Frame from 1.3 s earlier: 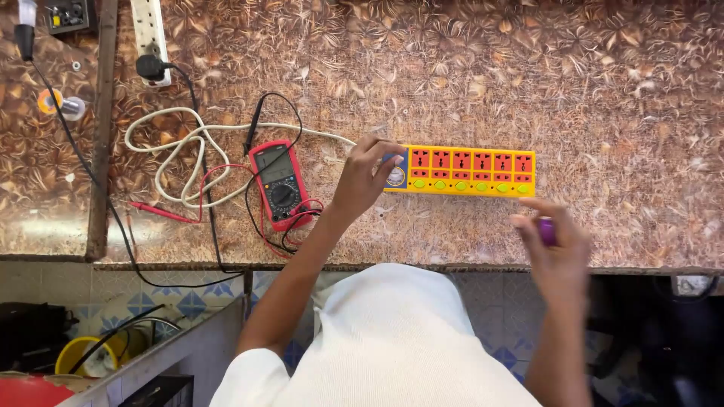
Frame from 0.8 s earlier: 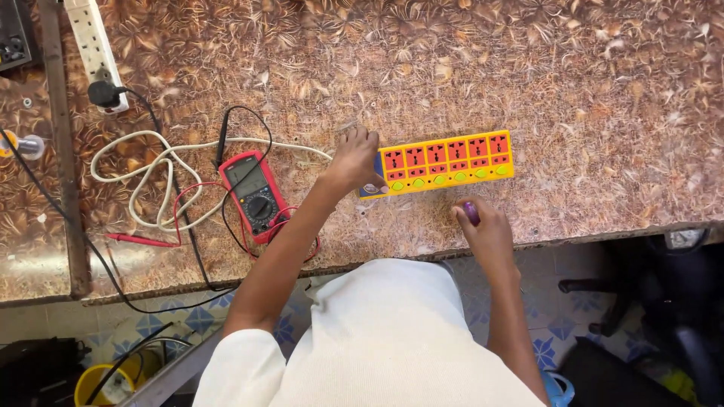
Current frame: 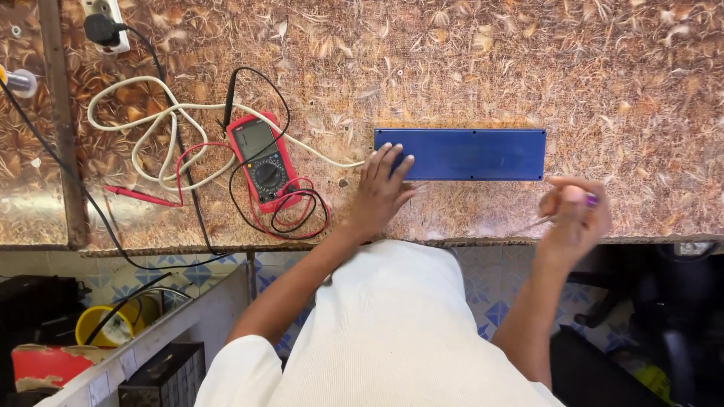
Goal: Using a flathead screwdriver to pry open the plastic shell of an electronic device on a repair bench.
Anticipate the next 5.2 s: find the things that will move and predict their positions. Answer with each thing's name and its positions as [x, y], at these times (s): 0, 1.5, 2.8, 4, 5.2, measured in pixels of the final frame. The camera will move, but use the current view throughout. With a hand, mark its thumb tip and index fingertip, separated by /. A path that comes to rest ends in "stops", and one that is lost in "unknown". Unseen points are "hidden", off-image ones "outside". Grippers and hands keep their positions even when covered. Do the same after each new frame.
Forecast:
screwdriver with purple cap: [554, 216] [394, 100] [386, 113] [375, 120] [385, 120]
left hand: [417, 192]/[411, 159] [394, 181]/[377, 122] [398, 187]/[375, 122] [398, 190]/[378, 127] [398, 189]/[378, 130]
right hand: [574, 185]/[559, 186] [396, 101]/[404, 91] [405, 129]/[385, 101] [393, 119]/[380, 121] [402, 128]/[375, 112]

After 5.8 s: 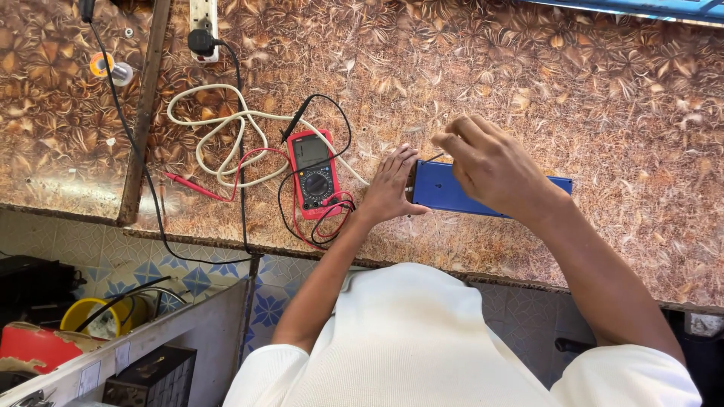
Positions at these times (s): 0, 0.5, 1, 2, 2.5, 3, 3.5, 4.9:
screwdriver with purple cap: [447, 151] [450, 153] [447, 148] [463, 157] [444, 189] [433, 207] stops
right hand: [450, 150]/[436, 146] [463, 145]/[447, 142] [465, 150]/[443, 153] [481, 156]/[461, 150] [457, 188]/[441, 185] [430, 219]/[442, 200] [435, 217]/[428, 188] [459, 195]/[440, 213]

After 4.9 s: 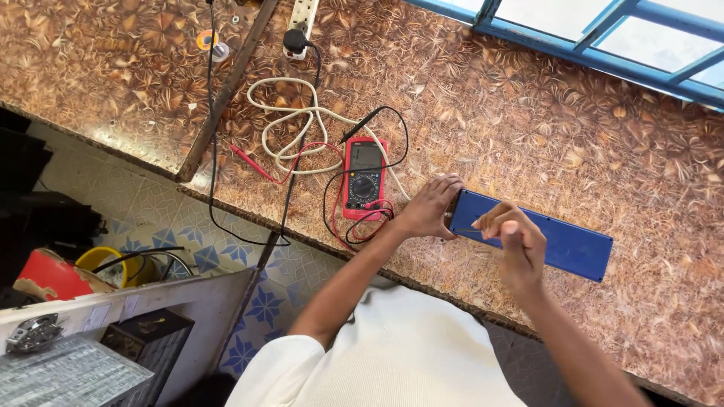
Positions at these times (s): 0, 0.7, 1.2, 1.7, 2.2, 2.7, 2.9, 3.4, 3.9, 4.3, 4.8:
screwdriver with purple cap: [481, 231] [487, 233] [497, 235] [493, 232] [475, 234] [482, 240] [493, 234] [493, 240] [494, 230] [489, 223] [484, 225]
right hand: [512, 223]/[486, 238] [506, 239]/[506, 231] [537, 238]/[490, 238] [517, 238]/[476, 227] [478, 242]/[472, 228] [481, 252]/[483, 235] [512, 240]/[471, 236] [491, 250]/[498, 234] [504, 239]/[486, 229] [488, 224]/[499, 224] [487, 240]/[478, 232]

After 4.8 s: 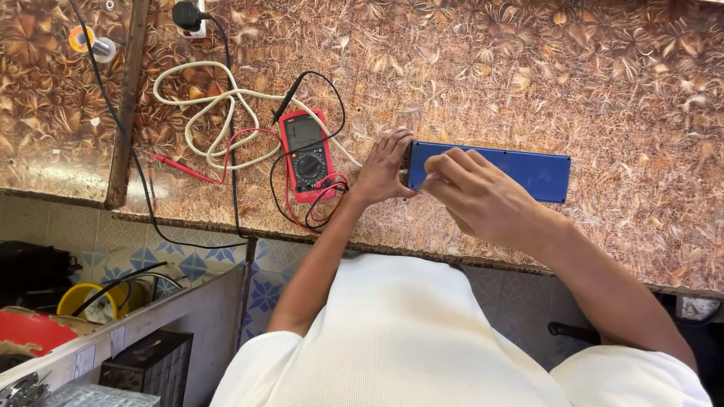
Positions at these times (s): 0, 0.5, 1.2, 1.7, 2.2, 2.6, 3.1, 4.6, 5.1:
screwdriver with purple cap: [431, 180] [440, 181] [466, 173] [561, 148] [555, 141] [553, 137] [549, 145] [557, 143] [559, 138]
right hand: [438, 195]/[427, 188] [454, 187]/[430, 172] [485, 182]/[469, 170] [590, 144]/[587, 139] [571, 132]/[573, 131] [563, 133]/[558, 122] [574, 157]/[558, 151] [578, 129]/[566, 122] [578, 142]/[566, 128]

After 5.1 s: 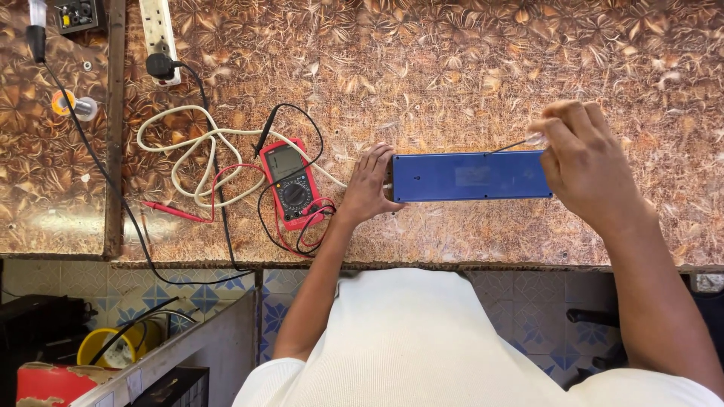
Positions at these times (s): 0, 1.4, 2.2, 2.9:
screwdriver with purple cap: [529, 140] [547, 117] [556, 153] [549, 191]
left hand: [406, 209]/[392, 150] [466, 205]/[475, 150] [481, 163]/[481, 148] [474, 159]/[477, 156]
right hand: [548, 142]/[535, 129] [521, 140]/[532, 115] [583, 164]/[578, 153] [567, 198]/[556, 184]

